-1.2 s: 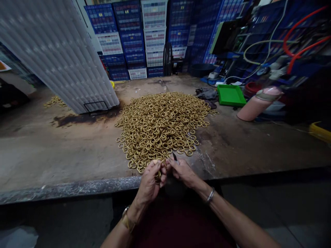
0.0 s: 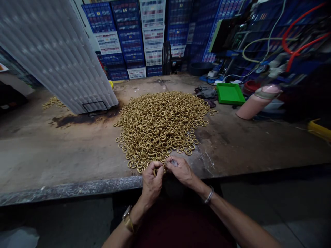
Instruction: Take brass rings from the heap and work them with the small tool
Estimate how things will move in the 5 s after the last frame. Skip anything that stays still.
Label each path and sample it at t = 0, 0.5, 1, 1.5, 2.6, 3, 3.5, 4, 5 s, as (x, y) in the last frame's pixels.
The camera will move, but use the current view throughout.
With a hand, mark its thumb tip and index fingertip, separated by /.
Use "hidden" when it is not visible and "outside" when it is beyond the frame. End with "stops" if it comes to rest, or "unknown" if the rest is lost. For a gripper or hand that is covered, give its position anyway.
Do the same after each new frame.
small grey and black hand tool: (174, 163) (175, 159) (176, 159) (172, 168) (163, 155) (162, 154) (168, 151) stops
bunch of brass rings: (160, 169) (165, 171) (164, 171) (162, 171) (153, 186) (152, 182) (149, 175) (157, 165) (162, 164)
left hand: (164, 166)/(164, 168) (166, 166)/(168, 168) (166, 167)/(167, 169) (165, 166)/(165, 171) (157, 173)/(158, 178) (154, 172)/(155, 171) (150, 165)/(153, 164) (157, 156)/(158, 154) (164, 155)/(164, 160)
right hand: (165, 162)/(166, 167) (166, 161)/(168, 166) (166, 161)/(168, 166) (169, 169)/(166, 171) (161, 156)/(161, 156) (160, 155)/(162, 152) (163, 151)/(162, 153) stops

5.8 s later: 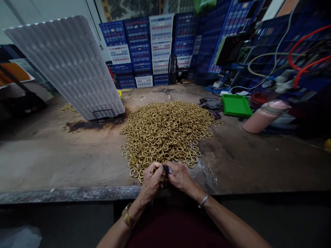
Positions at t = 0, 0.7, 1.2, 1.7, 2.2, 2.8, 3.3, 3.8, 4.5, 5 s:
small grey and black hand tool: (168, 170) (180, 170) (172, 175) (172, 173) (184, 164) (182, 171) (181, 171) (173, 183) (170, 168) (175, 165)
bunch of brass rings: (161, 175) (142, 215) hidden hidden hidden hidden hidden hidden hidden hidden
bunch of brass rings: hidden hidden hidden hidden hidden (173, 176) (172, 180) (168, 181) (160, 188) (159, 185)
left hand: (164, 166)/(164, 171) (148, 208)/(145, 215) unknown
right hand: (170, 172)/(166, 173) (175, 170)/(175, 172) (172, 177)/(172, 175) (172, 176)/(171, 173) (178, 168)/(177, 167) (173, 171)/(176, 175) (173, 171)/(174, 178) (174, 186)/(171, 187) (167, 169)/(169, 169) (172, 166)/(173, 169)

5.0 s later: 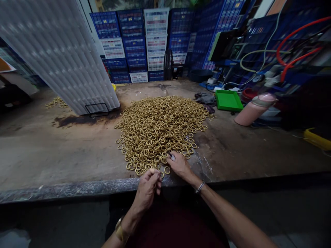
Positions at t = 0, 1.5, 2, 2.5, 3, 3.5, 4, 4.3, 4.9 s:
small grey and black hand tool: (172, 156) (175, 160) (172, 162) (175, 157) (174, 159) (172, 166) (172, 161) (173, 167) (176, 164)
bunch of brass rings: (157, 175) (156, 161) (161, 160) (164, 161) (165, 165) (164, 165) (162, 170) (149, 173) (159, 175)
left hand: (159, 172)/(160, 175) (160, 156)/(159, 154) (161, 156)/(162, 156) (165, 162)/(167, 164) (166, 162)/(166, 169) (163, 162)/(164, 166) (163, 165)/(163, 171) (151, 160)/(151, 164) (160, 166)/(161, 168)
right hand: (169, 158)/(170, 161) (169, 159)/(168, 161) (165, 161)/(163, 163) (166, 157)/(168, 162) (165, 159)/(168, 163) (169, 166)/(168, 170) (173, 165)/(170, 164) (170, 169)/(170, 166) (170, 164)/(171, 165)

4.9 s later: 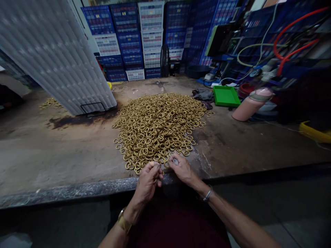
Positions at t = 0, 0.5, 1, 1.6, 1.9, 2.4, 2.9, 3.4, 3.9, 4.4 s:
small grey and black hand tool: (175, 161) (173, 163) (172, 161) (167, 170) (174, 159) (173, 155) (174, 159) (173, 156) (175, 159) (168, 166)
bunch of brass rings: (158, 174) (161, 169) (163, 168) (161, 169) (160, 171) (155, 176) (161, 164) (163, 165) stops
left hand: (159, 164)/(160, 167) (161, 163)/(161, 167) (162, 165)/(164, 174) (163, 166)/(163, 172) (160, 166)/(161, 171) (156, 163)/(159, 162) (166, 161)/(165, 159) (164, 162)/(164, 165) (162, 162)/(162, 168) (162, 164)/(161, 171)
right hand: (169, 162)/(170, 163) (165, 164)/(167, 165) (164, 161)/(167, 165) (168, 172)/(164, 173) (175, 161)/(172, 159) (176, 158)/(172, 154) (166, 160)/(168, 163) (165, 158)/(167, 163) (167, 159)/(169, 163) (170, 167)/(166, 168)

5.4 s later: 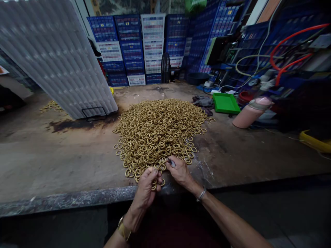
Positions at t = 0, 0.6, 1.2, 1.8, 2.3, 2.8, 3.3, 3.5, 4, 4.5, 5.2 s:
small grey and black hand tool: (171, 163) (170, 167) (166, 175) (171, 162) (170, 162) (176, 162) (176, 164) (175, 163) (175, 161) (174, 164) (168, 169)
bunch of brass rings: (156, 182) (161, 174) (160, 177) (155, 185) (154, 184) (160, 179) (167, 171) (166, 166) (166, 170) (159, 176) (161, 172)
left hand: (158, 169)/(157, 173) (162, 170)/(163, 177) (161, 171)/(162, 177) (155, 169)/(156, 175) (157, 171)/(157, 174) (164, 173)/(166, 172) (171, 174)/(173, 174) (171, 169)/(170, 170) (168, 166)/(165, 171) (163, 164)/(162, 167) (163, 165)/(162, 169)
right hand: (167, 163)/(165, 163) (163, 166)/(164, 172) (167, 178)/(163, 179) (170, 164)/(170, 163) (172, 165)/(170, 163) (174, 166)/(171, 165) (170, 167)/(169, 167) (168, 164)/(167, 167) (168, 162)/(168, 165) (168, 162)/(169, 167) (169, 170)/(165, 172)

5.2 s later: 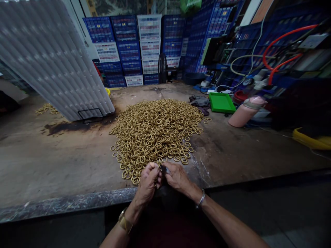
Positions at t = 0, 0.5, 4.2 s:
small grey and black hand tool: (165, 169) (172, 162) hidden
right hand: (166, 171)/(162, 173) (165, 163)/(165, 167) unknown

